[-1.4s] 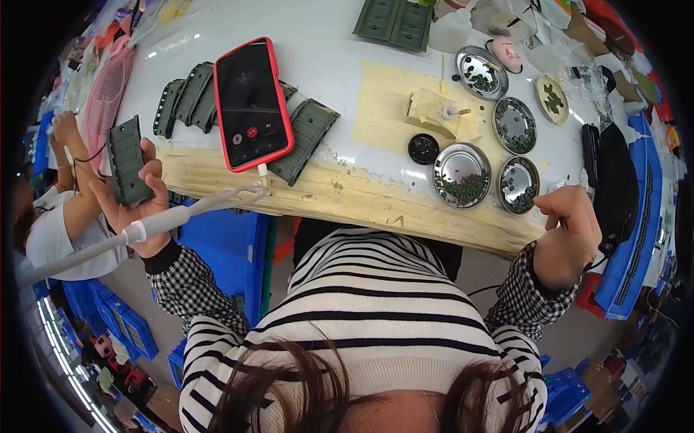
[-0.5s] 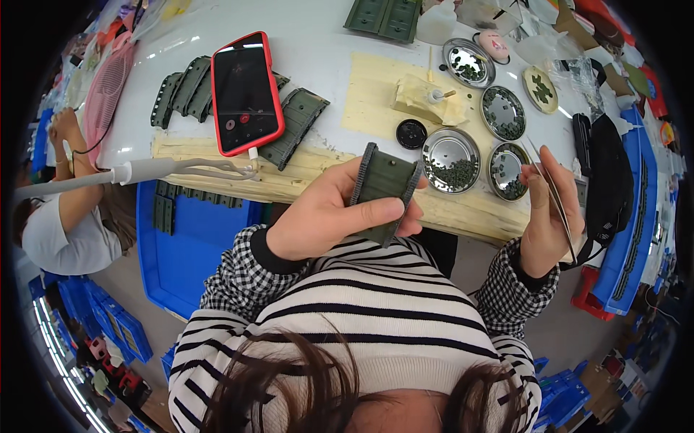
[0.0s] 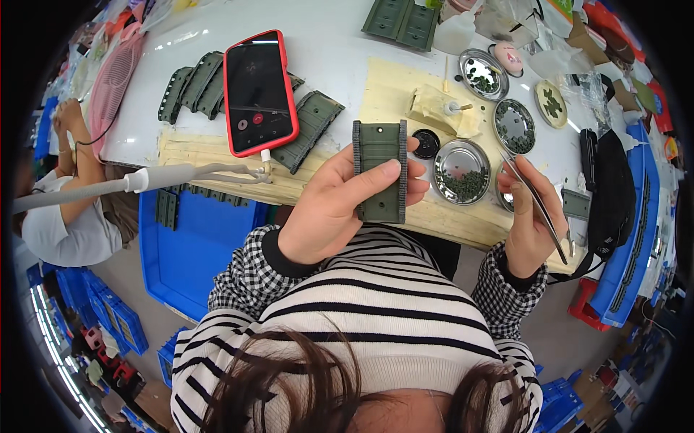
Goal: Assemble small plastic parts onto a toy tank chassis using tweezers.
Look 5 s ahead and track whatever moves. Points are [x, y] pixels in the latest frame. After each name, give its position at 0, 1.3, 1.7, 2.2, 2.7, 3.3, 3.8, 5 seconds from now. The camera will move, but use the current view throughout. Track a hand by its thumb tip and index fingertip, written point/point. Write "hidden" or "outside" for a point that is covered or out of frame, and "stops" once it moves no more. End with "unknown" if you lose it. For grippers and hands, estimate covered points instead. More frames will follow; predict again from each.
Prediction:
green toy tank chassis: [381, 172] [364, 205] [293, 258] [300, 252] [355, 211] [368, 186] [368, 179] [388, 180]
metal tweezers: [538, 204] [498, 216] [314, 152] [378, 129] [500, 212] [490, 222] [479, 230] [471, 203]
left hand: [389, 162]/[407, 143] [368, 225]/[398, 205] [290, 268]/[321, 284] [303, 253]/[333, 266] [362, 225]/[388, 215] [378, 197]/[389, 179] [380, 189]/[386, 162] [389, 158]/[394, 187]
right hand: [516, 183]/[518, 160] [461, 202]/[460, 179] [291, 153]/[294, 138] [333, 174]/[344, 146] [470, 200]/[477, 183] [457, 209]/[470, 181] [453, 214]/[464, 183] [424, 212]/[418, 180]

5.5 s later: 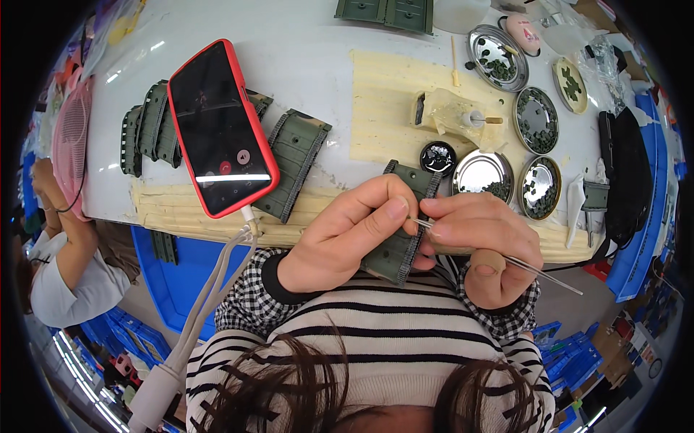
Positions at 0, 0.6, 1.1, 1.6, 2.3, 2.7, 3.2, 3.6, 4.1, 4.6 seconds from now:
green toy tank chassis: [399, 225] [369, 232] [363, 231] [358, 206] [369, 203] stops
metal tweezers: [500, 254] [513, 208] [510, 204] [522, 215] [508, 276] [507, 273] [499, 280] [492, 277] [489, 283] [486, 285]
left hand: [397, 194]/[409, 225] [389, 254]/[401, 182] [385, 251]/[389, 191] [366, 212]/[356, 149] [364, 195]/[367, 149] unknown
right hand: [449, 255]/[440, 228] [482, 183]/[470, 172] [474, 176]/[466, 169] [495, 184]/[479, 176] [481, 273]/[455, 240] [469, 266]/[452, 237] [459, 266]/[450, 239] [449, 259]/[445, 236] [445, 269]/[444, 240] [438, 269]/[442, 240]

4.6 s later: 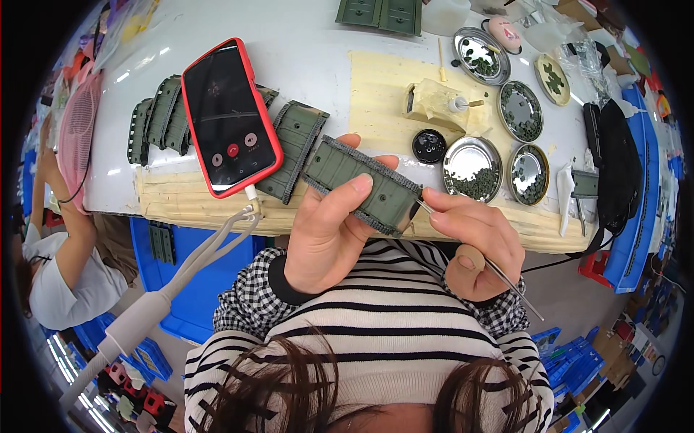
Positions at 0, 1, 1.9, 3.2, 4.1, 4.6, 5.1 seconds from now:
green toy tank chassis: [362, 186] [362, 186] hidden [370, 199] [412, 209] stops
metal tweezers: [481, 257] [480, 258] [479, 261] [515, 212] [479, 279] [503, 246] [500, 233]
right hand: [434, 246]/[435, 212] [442, 238]/[438, 208] [433, 251]/[436, 213] [487, 193]/[478, 182] [433, 267]/[436, 227] [460, 266]/[455, 213] [463, 236]/[447, 202]

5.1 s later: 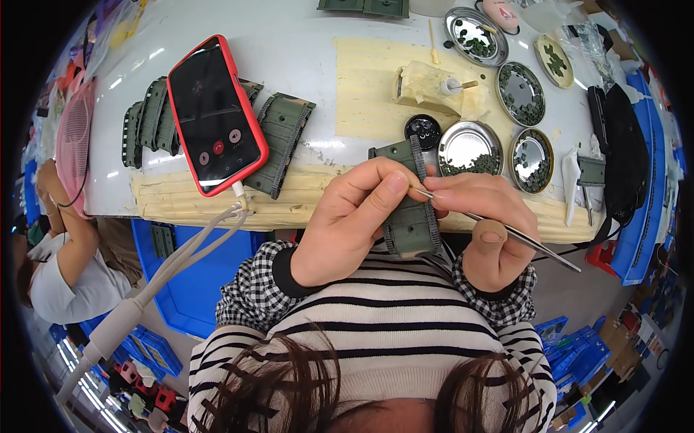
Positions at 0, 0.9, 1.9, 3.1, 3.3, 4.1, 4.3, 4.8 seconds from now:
green toy tank chassis: [406, 199] [405, 200] [375, 177] [374, 163] stops
metal tweezers: [499, 226] [499, 221] [502, 166] [486, 243] [484, 245] [475, 255] [474, 255] [471, 259]
left hand: [397, 177]/[416, 197] [395, 178]/[416, 198] [368, 191]/[365, 121] unknown
right hand: [458, 229]/[441, 193] [477, 218]/[439, 189] [459, 141]/[448, 138] [440, 236]/[426, 207] [436, 236]/[424, 207] [417, 258]/[421, 207] [417, 269]/[423, 209] [416, 276]/[416, 216]

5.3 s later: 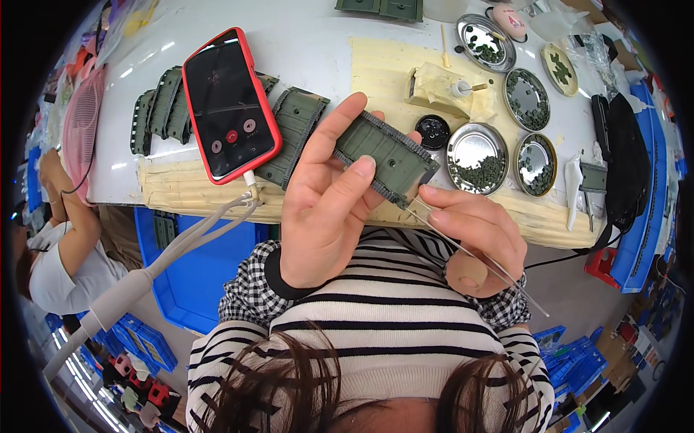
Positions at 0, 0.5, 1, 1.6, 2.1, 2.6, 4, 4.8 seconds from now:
green toy tank chassis: [385, 158] [396, 188] [420, 216] [433, 235] [406, 215] [403, 209] [402, 201] [397, 199]
metal tweezers: [477, 254] [472, 234] [491, 248] [496, 256] [463, 226] [459, 217] [453, 207] [451, 206]
left hand: [367, 158]/[363, 100] [361, 159]/[396, 127] [374, 187]/[410, 211] [254, 316]/[281, 301] [188, 192]/[231, 132] [173, 217]/[246, 145] [125, 146]/[185, 89] [151, 122]/[202, 77]
right hand: [435, 278]/[434, 210] [415, 227]/[443, 216] [429, 229]/[460, 199] [431, 246]/[444, 208] [404, 234]/[408, 187] [400, 226]/[403, 178] [397, 219]/[400, 172] [395, 217]/[396, 172]

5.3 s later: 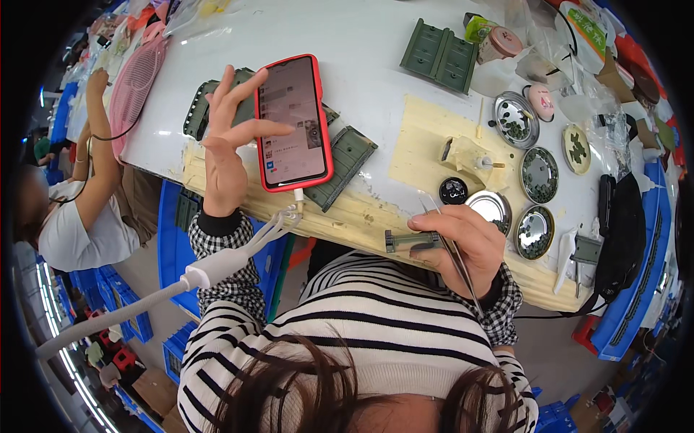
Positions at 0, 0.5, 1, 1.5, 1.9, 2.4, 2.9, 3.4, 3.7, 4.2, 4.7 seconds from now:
green toy tank chassis: [414, 240] [413, 241] [409, 241] [405, 243] [407, 241] [407, 241] [409, 241] [408, 241] [409, 241] [416, 244] [435, 261]
metal tweezers: [455, 255] [454, 255] [454, 256] [451, 259] [452, 258] [451, 257] [453, 256] [453, 257] [453, 257] [461, 262] [475, 305]
left hand: [210, 144]/[287, 125] [238, 154]/[309, 127] [228, 135]/[292, 95] [254, 161]/[324, 155] [244, 174]/[316, 154] [210, 181]/[296, 146] [226, 162]/[291, 131] [210, 188]/[292, 153] [215, 181]/[291, 146] [273, 279]/[285, 297] [382, 210]/[452, 221]

